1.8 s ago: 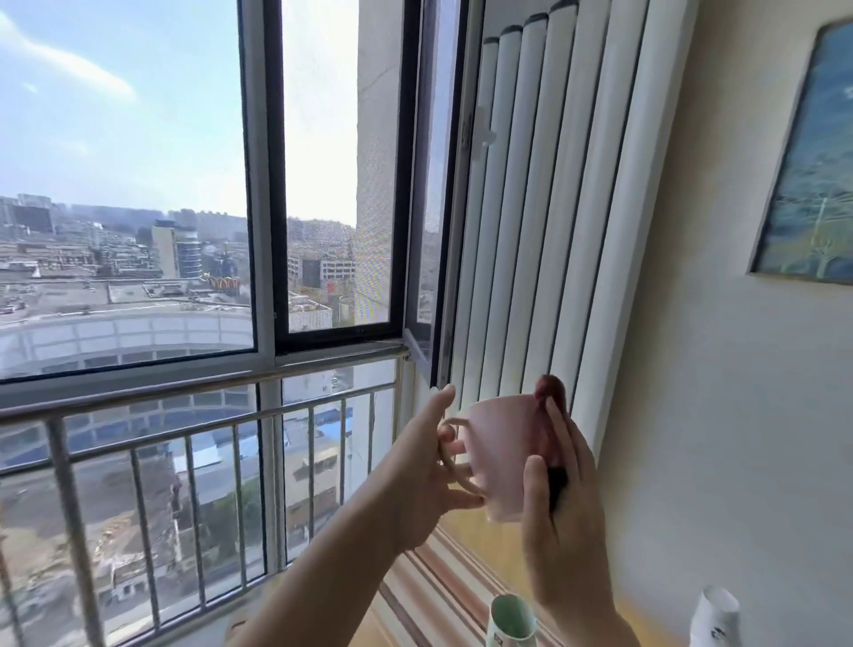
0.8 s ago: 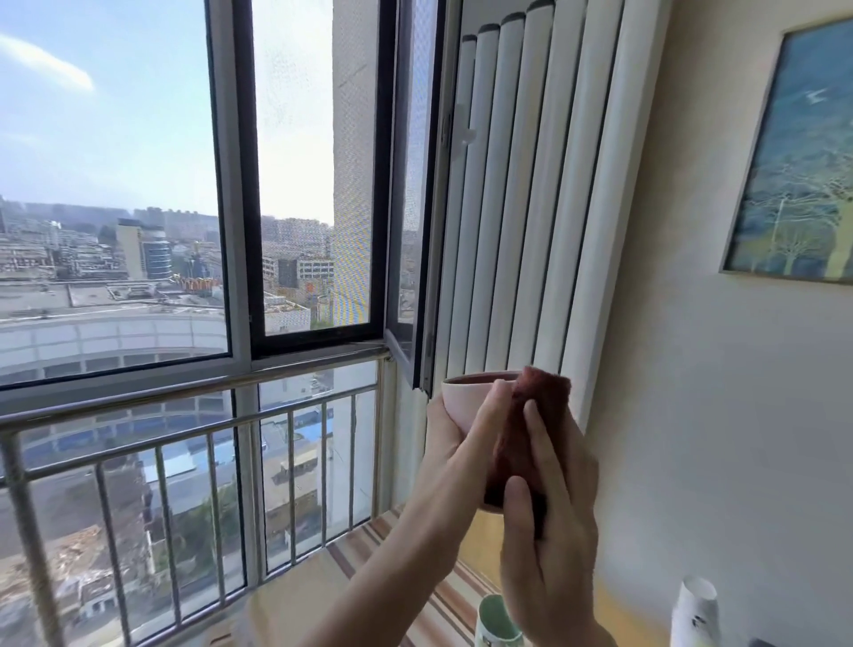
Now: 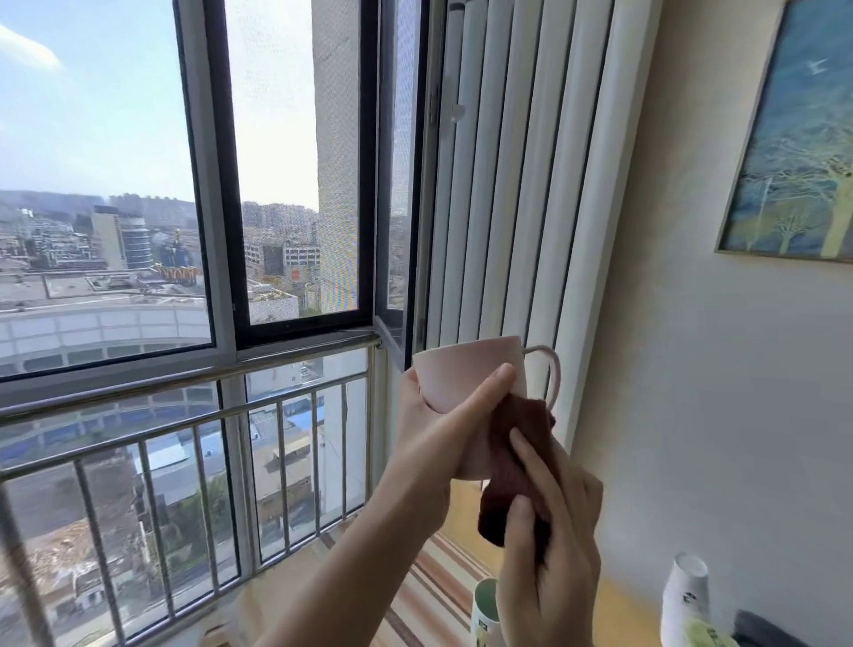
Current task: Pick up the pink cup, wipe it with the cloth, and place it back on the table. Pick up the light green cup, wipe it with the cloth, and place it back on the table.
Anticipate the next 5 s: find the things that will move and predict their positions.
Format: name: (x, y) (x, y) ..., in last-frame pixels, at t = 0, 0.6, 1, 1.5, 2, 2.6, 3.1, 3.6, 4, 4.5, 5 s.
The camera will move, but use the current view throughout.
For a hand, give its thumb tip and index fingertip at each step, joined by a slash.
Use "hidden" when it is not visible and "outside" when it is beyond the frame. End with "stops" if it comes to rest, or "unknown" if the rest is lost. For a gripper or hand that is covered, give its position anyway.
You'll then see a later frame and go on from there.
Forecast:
pale pink mug: (473, 400) (479, 424) (486, 434) (481, 421) (492, 434) (465, 420) (432, 479) (403, 617) (414, 639) stops
light green mug with print: (486, 615) (486, 615) (486, 615) (486, 615) (486, 615) (486, 615) (486, 615) (486, 615) (486, 615) (501, 601) (489, 593)
dark reddish-brown cloth: (516, 464) (561, 409) (573, 435) (548, 493) (550, 464) (497, 508) (472, 528) (539, 602) (560, 616) (592, 613) (599, 625)
left hand: (517, 386)/(464, 366) (519, 410)/(477, 393) (486, 406)/(470, 405) (467, 390)/(495, 399) (471, 395)/(510, 403) (470, 411)/(433, 378) (452, 495)/(405, 465) outside/(391, 612) outside/(403, 635) outside/(495, 569) (499, 618)/(477, 551)
right hand: (526, 491)/(515, 429) (540, 434)/(534, 387) (572, 438)/(603, 388) (564, 495)/(539, 444) (549, 482)/(540, 423) (505, 492)/(509, 445) (463, 569)/(464, 495) (542, 635)/(533, 579) (558, 635)/(554, 591) (590, 629)/(588, 585) (596, 642)/(594, 592)

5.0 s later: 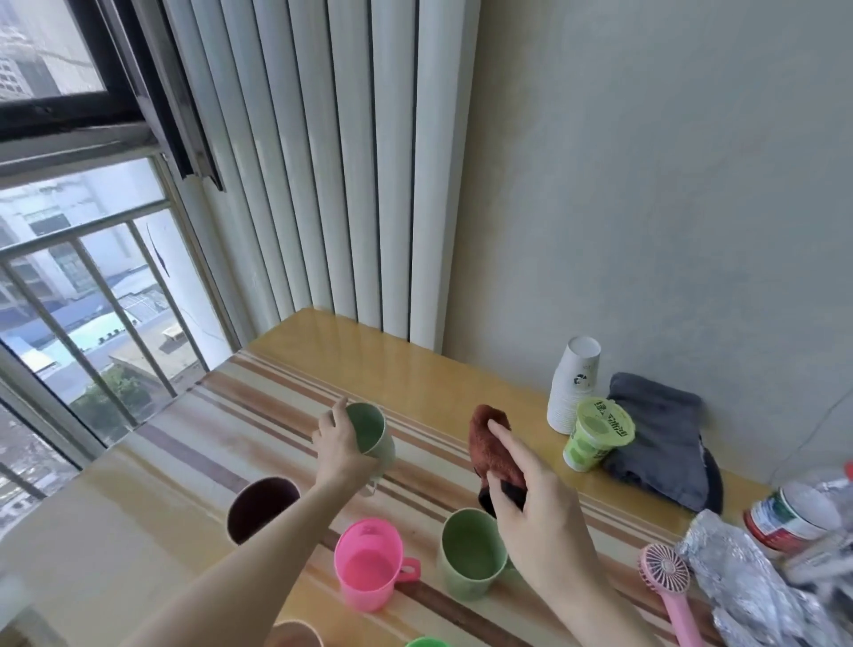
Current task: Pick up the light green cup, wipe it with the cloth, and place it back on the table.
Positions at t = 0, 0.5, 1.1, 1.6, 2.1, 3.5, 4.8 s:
light green mug with print: (365, 438) (185, 319) hidden hidden hidden hidden hidden

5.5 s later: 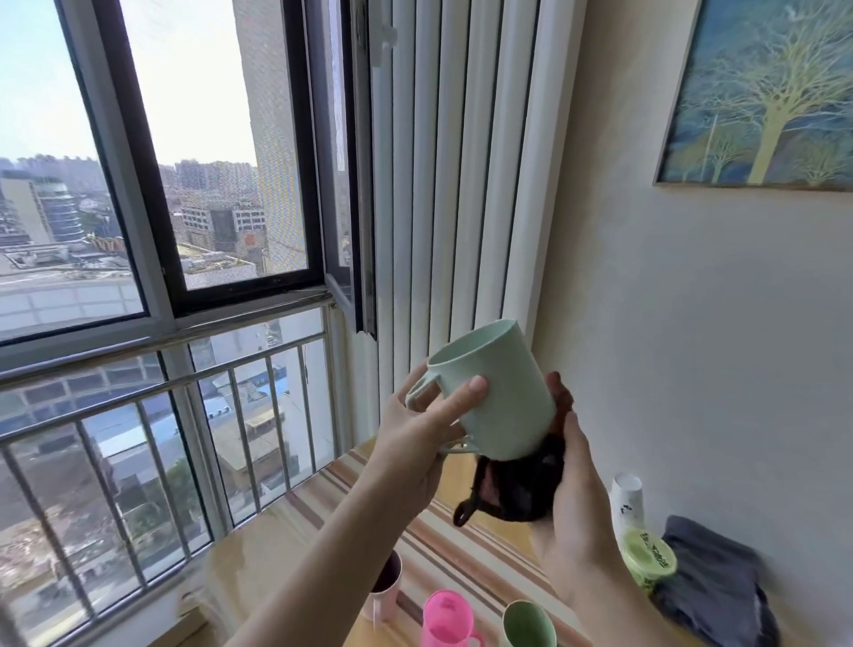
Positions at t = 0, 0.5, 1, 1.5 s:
light green mug with print: (494, 391) (467, 421) (456, 489) (448, 536)
dark reddish-brown cloth: (522, 474) (512, 440) (532, 518) (527, 521)
left hand: (491, 393)/(477, 364) (483, 416)/(447, 396) (470, 489)/(440, 465) (460, 555)/(436, 519)
right hand: (565, 401)/(532, 373) (500, 453)/(503, 398) (532, 522)/(524, 489) (529, 523)/(524, 510)

